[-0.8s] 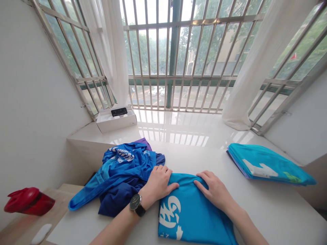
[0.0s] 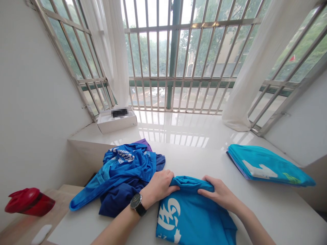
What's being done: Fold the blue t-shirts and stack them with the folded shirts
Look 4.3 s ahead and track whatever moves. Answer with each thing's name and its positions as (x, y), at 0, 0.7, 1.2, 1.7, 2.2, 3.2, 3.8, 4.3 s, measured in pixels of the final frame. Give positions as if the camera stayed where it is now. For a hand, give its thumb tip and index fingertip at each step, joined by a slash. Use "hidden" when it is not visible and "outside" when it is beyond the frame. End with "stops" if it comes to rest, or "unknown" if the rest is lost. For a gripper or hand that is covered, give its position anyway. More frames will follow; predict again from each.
turquoise t-shirt with white logo: (194, 211) (197, 209) (195, 215) (196, 216) (197, 212) (201, 217) (222, 230) (322, 180)
left hand: (180, 188)/(173, 183) (178, 183)/(177, 174) (175, 178)/(176, 179) (176, 181)/(174, 180) (176, 179)/(173, 177) (178, 185)/(177, 182) (195, 206)/(193, 193) (275, 151)/(262, 148)
right hand: (198, 188)/(204, 190) (201, 179)/(201, 177) (203, 186)/(199, 179) (201, 182)/(199, 183) (202, 178)/(200, 179) (209, 195)/(201, 182) (233, 199)/(227, 194) outside/(316, 146)

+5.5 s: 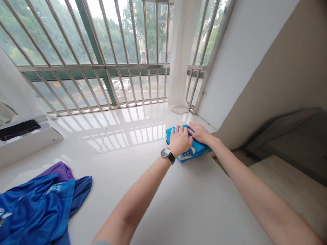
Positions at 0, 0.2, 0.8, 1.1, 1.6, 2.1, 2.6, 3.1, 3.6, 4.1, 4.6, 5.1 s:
blue Yantai Marathon t-shirt: (33, 211) (33, 211) (33, 211) (33, 211) (1, 232) (70, 218) (136, 186) (138, 194) (141, 194) (147, 202) (122, 216) (108, 210)
left hand: (190, 138)/(186, 129) (191, 144)/(180, 131) (167, 165)/(157, 147) (88, 221)/(93, 205) (62, 214)/(62, 217) (120, 226)/(127, 198) (104, 215)/(104, 204) (82, 212)/(86, 222) (34, 216)/(18, 230) (40, 208)/(51, 203) outside outside/(92, 234)
right hand: (188, 130)/(187, 126) (188, 134)/(189, 127) (183, 142)/(182, 130) (155, 167)/(151, 162) (133, 176)/(133, 176) (128, 196)/(124, 190) (172, 163)/(169, 160) (125, 207)/(126, 193) (148, 190)/(149, 192) (141, 201)/(148, 184) (139, 188)/(146, 187) (138, 185)/(131, 183)

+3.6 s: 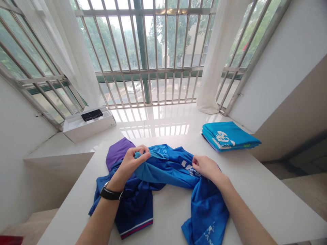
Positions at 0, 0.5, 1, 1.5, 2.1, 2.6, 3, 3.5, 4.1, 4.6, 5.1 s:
blue Yantai Marathon t-shirt: (181, 171) (184, 180) (166, 184) (159, 175) (153, 175) (151, 176) (151, 176) (151, 175) (163, 181) (169, 176) (170, 170)
left hand: (149, 152)/(139, 159) (134, 157)/(137, 156) (96, 152)/(99, 150) (181, 177)/(178, 170) (167, 165)/(169, 159) (168, 171)/(168, 179) (164, 166)/(162, 177) (184, 172)/(189, 172) (182, 170)/(179, 169) (164, 152)/(161, 155) (162, 161)/(159, 160)
right hand: (194, 165)/(194, 167) (190, 171)/(192, 161) (194, 158)/(196, 160) (200, 152)/(191, 151) (181, 168)/(178, 155) (182, 164)/(182, 164) (182, 164)/(181, 170) (179, 174)/(173, 171) (190, 166)/(187, 166) (201, 156)/(199, 152) (209, 143)/(203, 145)

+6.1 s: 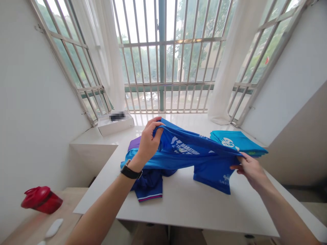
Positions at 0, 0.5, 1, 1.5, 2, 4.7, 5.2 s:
blue Yantai Marathon t-shirt: (186, 151) (221, 154) (222, 181) (195, 184) (191, 178) (183, 179) (181, 185)
left hand: (163, 127)/(165, 127) (152, 132)/(156, 122) (159, 131)/(156, 139) (161, 136)/(158, 139) (154, 159)/(150, 150) (151, 177)/(152, 171) (145, 205)/(145, 180)

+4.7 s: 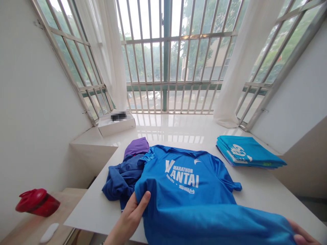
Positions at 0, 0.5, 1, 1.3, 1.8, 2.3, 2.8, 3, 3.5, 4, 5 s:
blue Yantai Marathon t-shirt: (186, 194) (184, 200) (185, 198) (185, 191) (186, 186) (186, 184) (185, 183) stops
left hand: (149, 193)/(151, 182) (142, 224)/(143, 192) (174, 178)/(175, 168) (181, 163)/(179, 157) (184, 164)/(178, 146) (169, 155)/(168, 146) (155, 156)/(151, 150) (156, 158)/(153, 151) (155, 143)/(152, 145) (152, 153)/(148, 150) (148, 137)/(148, 138)

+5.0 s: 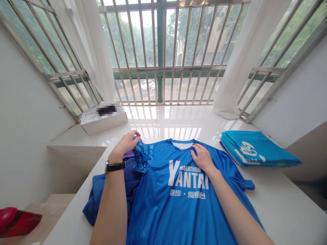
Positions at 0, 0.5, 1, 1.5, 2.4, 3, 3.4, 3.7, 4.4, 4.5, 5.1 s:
left hand: (140, 138)/(141, 138) (165, 146)/(165, 136) (154, 149)/(157, 147) (157, 149)/(159, 144) (157, 147)/(157, 148) (160, 147)/(160, 146) (154, 147)/(154, 145) (156, 149)/(156, 147) (155, 147)/(154, 147) stops
right hand: (192, 150)/(191, 146) (192, 150)/(191, 146) (186, 148)/(184, 145) (161, 173)/(159, 161) (170, 171)/(163, 171) (173, 175)/(166, 175) (171, 160)/(170, 159) (173, 157)/(171, 152) stops

